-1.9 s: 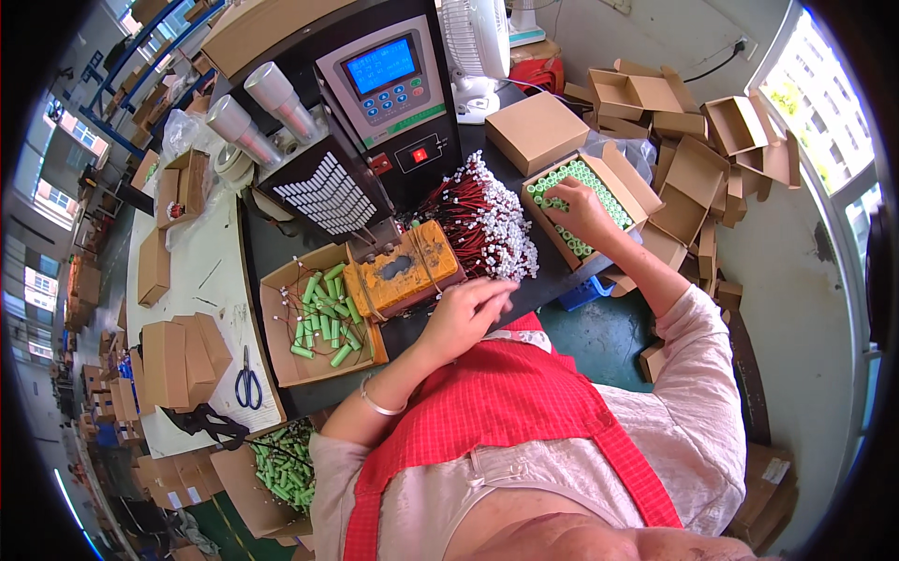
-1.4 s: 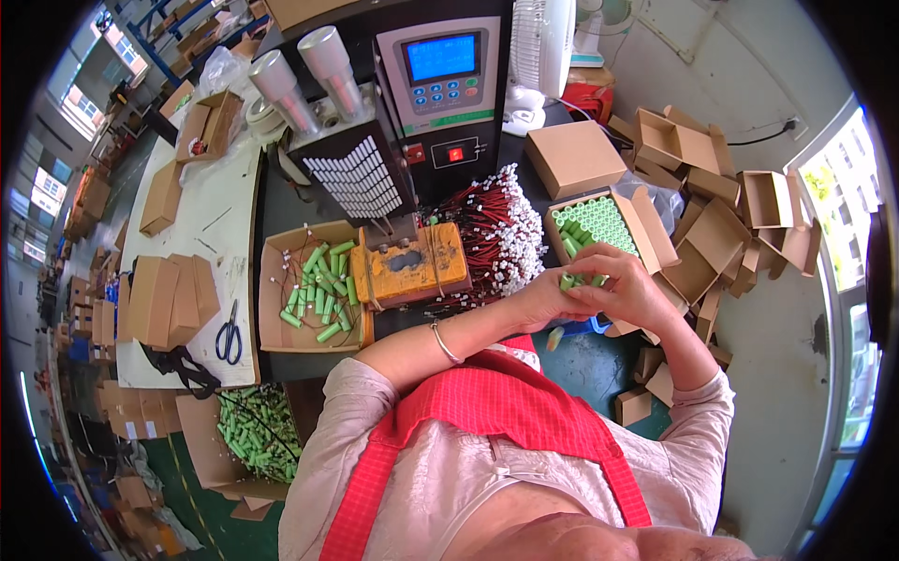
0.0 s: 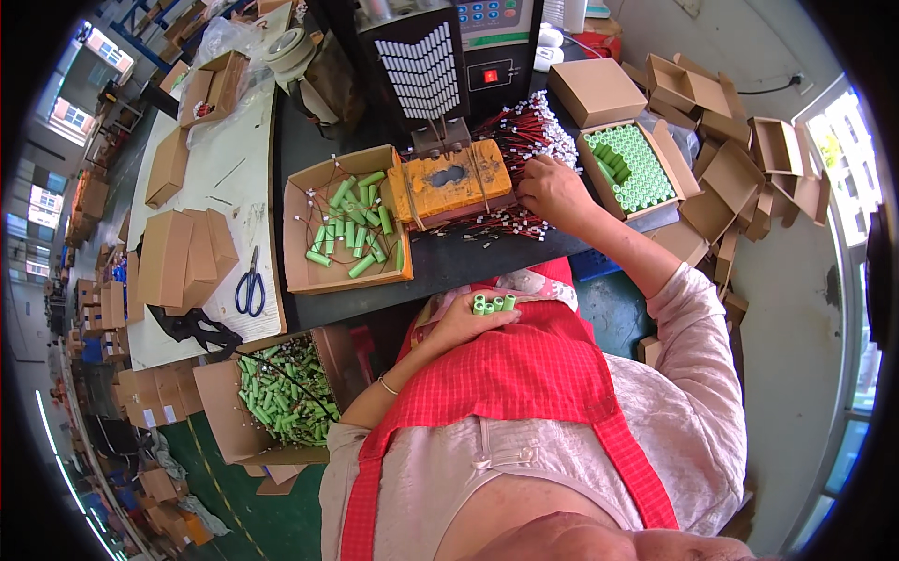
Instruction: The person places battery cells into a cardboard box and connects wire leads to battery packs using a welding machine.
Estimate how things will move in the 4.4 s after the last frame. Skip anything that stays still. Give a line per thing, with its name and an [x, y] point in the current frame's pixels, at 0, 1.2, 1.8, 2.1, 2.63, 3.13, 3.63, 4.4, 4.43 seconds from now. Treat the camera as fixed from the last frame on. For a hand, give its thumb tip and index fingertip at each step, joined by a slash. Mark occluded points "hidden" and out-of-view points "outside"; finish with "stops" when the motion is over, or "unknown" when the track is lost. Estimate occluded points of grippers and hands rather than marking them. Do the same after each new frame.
bunch of green battery cells: [493, 304] [441, 210] [439, 182] [438, 183] [408, 193] [432, 189] [430, 185] [391, 204] [397, 202]
red and black wire lead with white plug: hidden [491, 205] [468, 166] [471, 177] [466, 228] [464, 172] [462, 168] hidden hidden
left hand: [508, 314]/[512, 302] [469, 207]/[464, 194] [456, 180]/[441, 175] [448, 187]/[439, 179] [425, 189]/[430, 180] [448, 187]/[438, 173] [445, 184]/[433, 173] [399, 192]/[411, 184] [410, 192]/[420, 182]
right hand: [525, 196]/[527, 193] [496, 204]/[493, 207] [469, 166]/[469, 174] [477, 184]/[472, 180] [482, 237]/[482, 224] [468, 178]/[473, 177] [470, 173]/[471, 174] [557, 153]/[562, 148] [558, 158]/[562, 151]

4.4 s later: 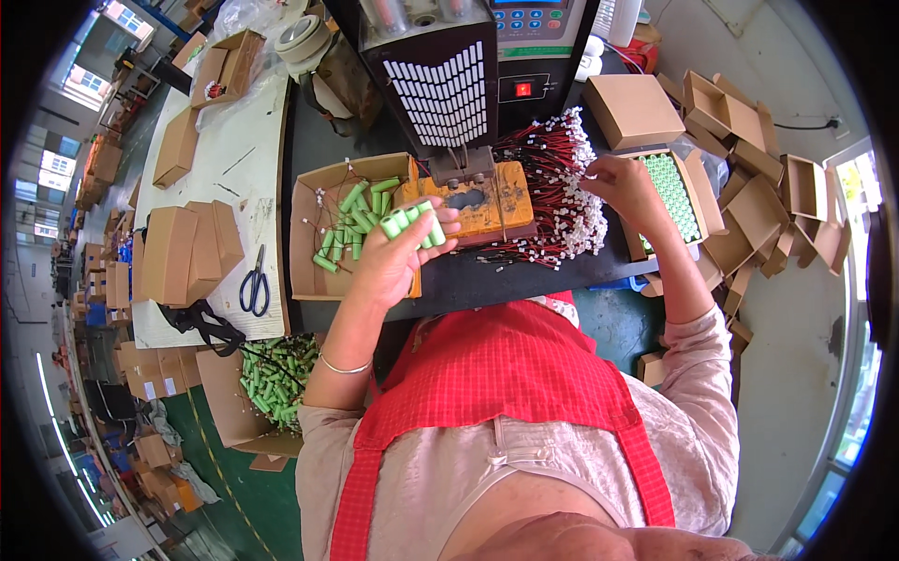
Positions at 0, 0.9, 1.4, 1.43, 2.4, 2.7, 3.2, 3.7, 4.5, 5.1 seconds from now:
bunch of green battery cells: [412, 222] [456, 217] [456, 205] [456, 205] [429, 219] [445, 207] [456, 202] [370, 226] [462, 202] [461, 203]
red and black wire lead with white plug: [576, 177] [506, 212] [493, 198] [493, 198] [485, 249] [482, 207] [485, 195] hidden hidden hidden
red and black wire lead with white plug: hidden hidden hidden hidden hidden hidden hidden [573, 167] [511, 205] [508, 205]
left hand: [426, 213]/[438, 200] [484, 221]/[474, 203] [471, 204]/[462, 191] [471, 205]/[462, 192] [454, 224]/[454, 212] [461, 213]/[455, 193] [469, 203]/[463, 189] [387, 223]/[380, 205] [476, 206]/[462, 188] [473, 205]/[460, 195]
right hand: [587, 184]/[592, 177] [516, 221]/[517, 221] [503, 206]/[504, 199] [503, 206]/[504, 199] [507, 255]/[499, 245] [494, 220]/[490, 208] [495, 204]/[494, 197] [579, 168]/[589, 166] [532, 214]/[536, 209] [526, 214]/[528, 207]

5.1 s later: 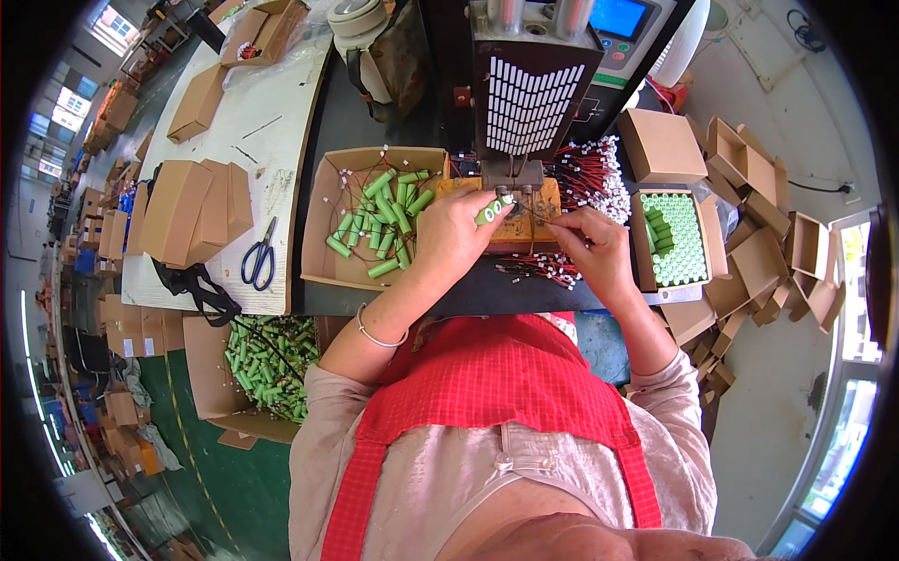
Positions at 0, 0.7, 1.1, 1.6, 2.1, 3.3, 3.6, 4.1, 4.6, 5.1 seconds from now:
bunch of green battery cells: [493, 209] [492, 210] [488, 202] [360, 214] [489, 222] [494, 204] [489, 206] [481, 208] [493, 206] [412, 192]
red and black wire lead with white plug: [539, 219] [521, 210] [516, 204] hidden hidden hidden hidden hidden hidden hidden
red and black wire lead with white plug: hidden hidden hidden [602, 191] [639, 193] [529, 202] [527, 220] [514, 227] [527, 204] hidden
left hand: [505, 213]/[493, 201] [505, 216]/[501, 199] [499, 209]/[495, 201] [372, 214]/[366, 197] [512, 233]/[510, 206] [512, 209]/[507, 196] [501, 213]/[493, 199] [499, 216]/[499, 202] [504, 209]/[502, 193] [430, 195]/[423, 174]
right hand: [556, 231]/[558, 225] [525, 216]/[526, 215] [520, 208]/[521, 205] [608, 194]/[611, 194] [648, 205]/[653, 201] [532, 205]/[529, 212] [538, 230]/[534, 223] [527, 240]/[528, 225] [530, 210]/[528, 214] [588, 197]/[590, 190]

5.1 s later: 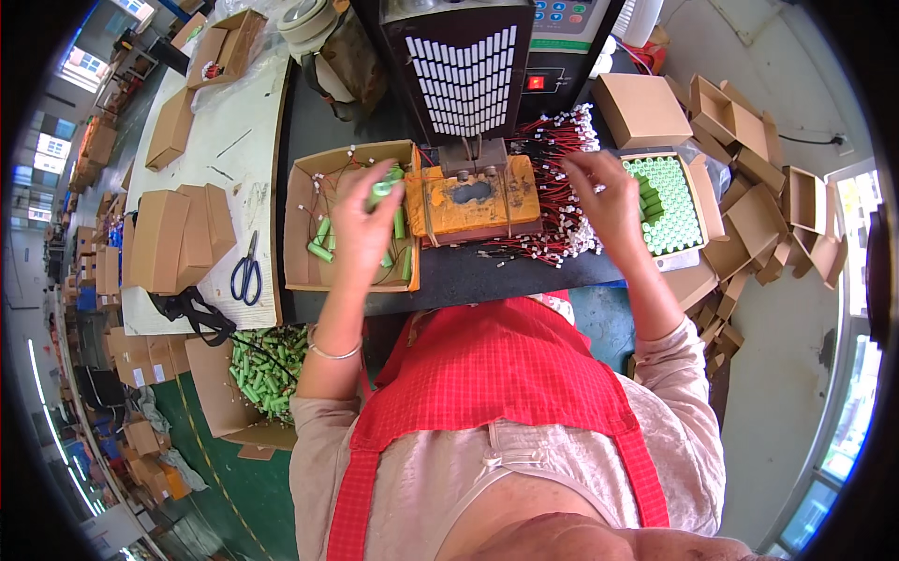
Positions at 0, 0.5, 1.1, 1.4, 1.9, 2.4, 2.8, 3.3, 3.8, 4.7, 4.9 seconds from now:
bunch of green battery cells: [382, 187] [400, 215] [487, 214] [451, 218] [470, 201] [477, 183] [465, 195] [467, 190] [473, 183] hidden hidden
red and black wire lead with white plug: hidden [604, 166] [517, 240] [515, 238] [512, 201] [502, 184] [506, 225] [508, 204] [500, 186] hidden hidden
left hand: [401, 188]/[392, 167] [417, 220]/[416, 196] [500, 228]/[502, 205] [468, 228]/[464, 201] [482, 210]/[475, 187] [481, 193]/[476, 179] [470, 210]/[470, 195] [468, 200]/[463, 184] [473, 192]/[467, 179] [431, 220]/[429, 203] [435, 220]/[435, 207]
right hand: [567, 170]/[569, 162] [612, 175]/[616, 172] [538, 251]/[537, 240] [534, 249]/[532, 238] [519, 203]/[519, 211] [502, 189]/[505, 196] [521, 235]/[523, 229] [509, 208]/[509, 199] [499, 192]/[498, 188] [636, 192]/[630, 169] [634, 192]/[629, 167]

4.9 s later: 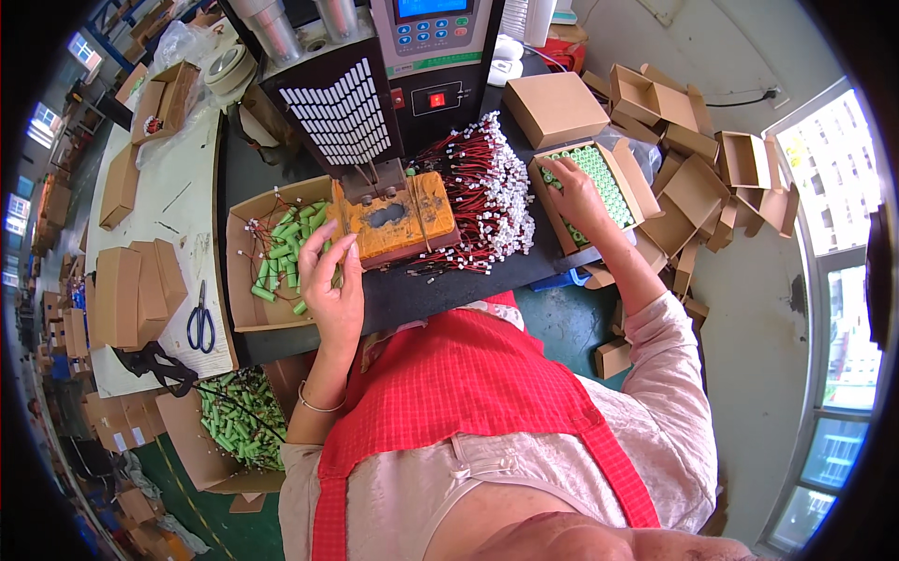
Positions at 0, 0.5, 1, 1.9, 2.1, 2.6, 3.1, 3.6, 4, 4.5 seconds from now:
bunch of green battery cells: [552, 178] [549, 182] [555, 215] [482, 266] [467, 270] [391, 232] [376, 236] [383, 219] [380, 221] [364, 223]
red and black wire lead with white plug: hidden hidden hidden [495, 160] [505, 161] [495, 225] [425, 221] [412, 213] [413, 224] [404, 221]
left hand: [355, 248]/[353, 236] [410, 257]/[412, 244] [574, 240]/[562, 185] [506, 281]/[497, 271] [487, 280]/[485, 267] [425, 231]/[420, 212] [406, 237]/[394, 223] [396, 218]/[384, 207] [388, 223]/[382, 211] [389, 230]/[378, 217]
right hand: [552, 187]/[543, 165] [550, 188]/[541, 172] [567, 220]/[555, 203] [501, 167]/[506, 163] [512, 167]/[512, 162] [505, 229]/[507, 229] [434, 223]/[434, 233] [416, 208]/[419, 219] [422, 227]/[417, 231] [414, 227]/[412, 220]

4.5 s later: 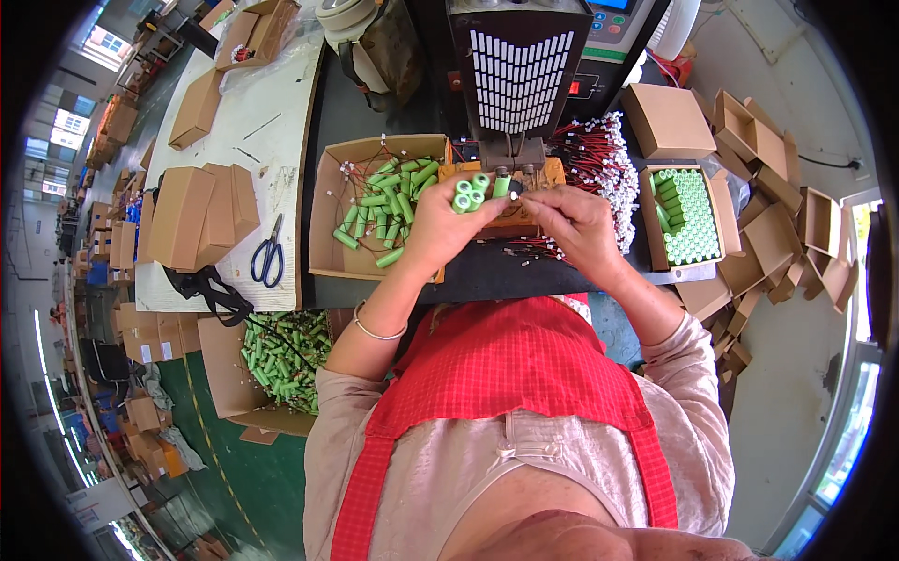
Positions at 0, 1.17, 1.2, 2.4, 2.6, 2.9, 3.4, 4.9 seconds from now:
bunch of green battery cells: [478, 191] [392, 213] [394, 217] [486, 203] [488, 195] [488, 194] [489, 197] [423, 189]
red and black wire lead with white plug: hidden [605, 160] [606, 160] [537, 193] [529, 185] [524, 185] [528, 198] hidden
left hand: [503, 204]/[492, 188] [410, 216]/[399, 197] [414, 222]/[404, 201] [508, 205]/[497, 187] [506, 199]/[495, 179] [505, 193]/[495, 176] [499, 195]/[490, 181] [454, 190]/[442, 171]
right hand: [531, 208]/[529, 200] [607, 163]/[615, 161] [608, 164]/[616, 162] [548, 200]/[543, 206] [540, 185]/[536, 195] [532, 183]/[530, 195] [543, 195]/[536, 196] [571, 173]/[571, 164]

